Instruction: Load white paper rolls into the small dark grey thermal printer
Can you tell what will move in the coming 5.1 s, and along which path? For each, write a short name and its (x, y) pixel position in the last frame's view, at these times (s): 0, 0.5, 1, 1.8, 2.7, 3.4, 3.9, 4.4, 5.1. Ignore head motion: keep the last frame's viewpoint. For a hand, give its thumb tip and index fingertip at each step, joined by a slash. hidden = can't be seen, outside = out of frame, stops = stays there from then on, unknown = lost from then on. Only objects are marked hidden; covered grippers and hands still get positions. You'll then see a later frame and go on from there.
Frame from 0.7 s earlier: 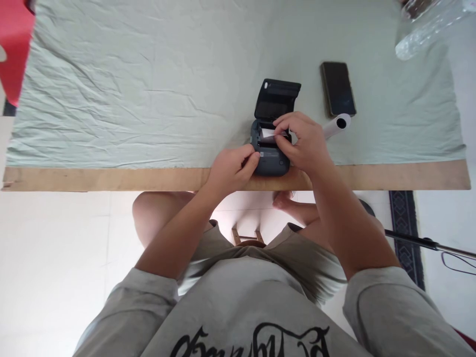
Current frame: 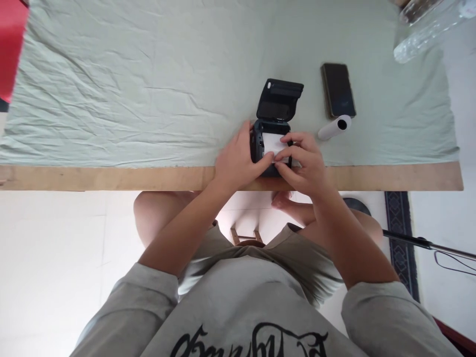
thick white paper roll: (274, 142) (276, 146) (276, 155) stops
left hand: (271, 154)/(256, 121) (271, 159)/(254, 123) (270, 160)/(254, 124) (271, 159)/(271, 132) (270, 158)/(268, 135) (266, 169)/(250, 129) (269, 178)/(254, 135) (269, 178)/(253, 135) (267, 165)/(256, 135)
right hand: (277, 162)/(275, 163) (294, 117)/(305, 89) (308, 133)/(308, 114) (281, 141)/(281, 121) (277, 138)/(276, 124) (300, 130)/(293, 120) (299, 130)/(285, 119) (298, 134)/(287, 116) (280, 150)/(285, 121)

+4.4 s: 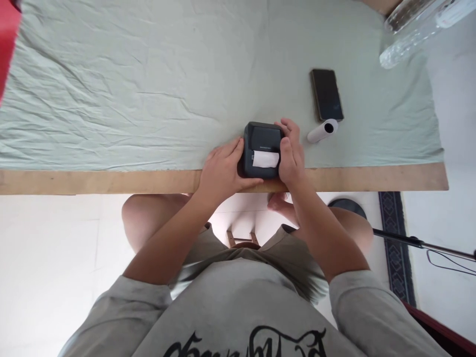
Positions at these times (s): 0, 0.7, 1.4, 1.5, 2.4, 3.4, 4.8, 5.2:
thick white paper roll: (266, 159) (266, 159) (266, 159) (266, 145) (311, 150) (295, 135) stops
thin white paper roll: (323, 131) (323, 131) (323, 131) (323, 131) (323, 131) (326, 128) (273, 137) (263, 137)
left hand: (260, 181)/(245, 139) (258, 168)/(247, 139) stops
right hand: (285, 138)/(276, 120) (270, 153)/(274, 125) (271, 126)/(273, 123) (267, 138)/(265, 135) (308, 144)/(311, 144) (300, 146)/(311, 135) (271, 145)/(263, 130) (268, 144)/(267, 144)

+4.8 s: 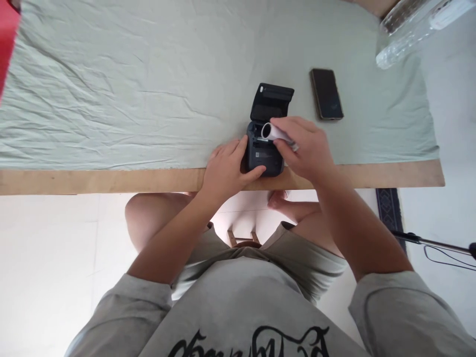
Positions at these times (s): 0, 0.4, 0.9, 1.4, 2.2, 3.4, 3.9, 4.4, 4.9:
thin white paper roll: (277, 134) (267, 134) (267, 143) (269, 146) (270, 154) stops
left hand: (260, 166)/(249, 138) (260, 166)/(247, 138) (263, 166)/(259, 141) (261, 165)/(262, 153) (261, 166)/(261, 153) (261, 169)/(248, 139) (265, 178)/(246, 139) stops
right hand: (275, 142)/(266, 128) (270, 141)/(270, 142) (272, 152)/(270, 157) (283, 118)/(287, 88) (283, 134)/(287, 164) (273, 138)/(286, 162) (282, 135)/(288, 161) (281, 136)/(288, 161) (285, 142)/(287, 162)

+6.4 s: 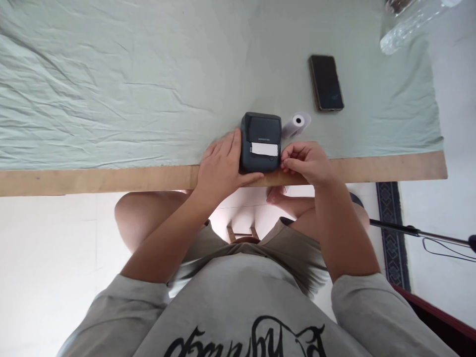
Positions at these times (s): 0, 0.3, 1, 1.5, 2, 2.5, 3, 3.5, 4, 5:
left hand: (260, 174)/(238, 131) (259, 174)/(239, 131) (259, 173)/(239, 131) (260, 173)/(238, 131) (260, 174)/(239, 131) (259, 174)/(239, 131) (259, 172)/(241, 132) (255, 167)/(236, 131) (231, 154)/(224, 148) (242, 165)/(219, 178)
right hand: (281, 165)/(283, 162) (279, 165)/(283, 165) (279, 161)/(283, 159) (277, 158)/(288, 162) (274, 164)/(279, 136) (274, 165)/(275, 127) (271, 169)/(273, 127) (282, 147)/(282, 132) (275, 144)/(275, 129) (266, 122)/(267, 122)

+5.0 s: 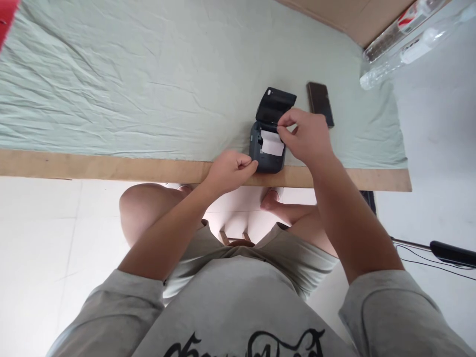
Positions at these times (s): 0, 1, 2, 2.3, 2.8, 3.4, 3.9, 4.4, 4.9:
thick white paper roll: (298, 134) (298, 134) (296, 136) (300, 138) (299, 140) (299, 138) (303, 123) (273, 131) (271, 135)
thin white paper roll: (271, 142) (338, 141) (326, 134) stops
right hand: (275, 129)/(276, 129) (333, 134)/(334, 138) (287, 139)/(287, 124) (288, 141)/(299, 124) (289, 143)/(297, 138) (290, 143)/(293, 133) (292, 134)/(300, 116) (274, 141)/(271, 129) (275, 139)/(271, 139)

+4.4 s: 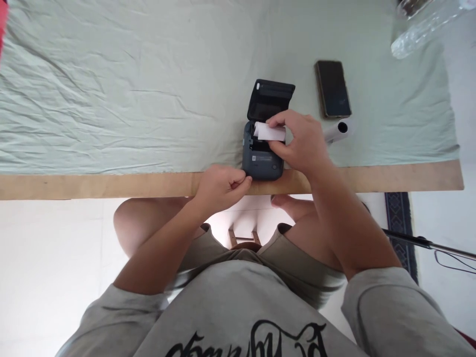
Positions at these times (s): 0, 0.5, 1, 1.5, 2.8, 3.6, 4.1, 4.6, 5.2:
thick white paper roll: (269, 132) (266, 138) (264, 145) (267, 149) (267, 158) stops
left hand: (247, 178)/(227, 190) (246, 174)/(225, 187) (264, 150)/(249, 120) (265, 157)/(252, 120) (262, 155)/(252, 124) (265, 162)/(265, 142) (264, 172)/(251, 133) (264, 183)/(246, 138) (260, 182)/(242, 136)
right hand: (272, 142)/(267, 130) (272, 142)/(267, 142) (269, 159)/(270, 163) (279, 123)/(293, 88) (268, 139)/(265, 127) (268, 139)/(265, 127) (270, 139)/(266, 126) (278, 136)/(270, 125) (276, 186)/(277, 121)

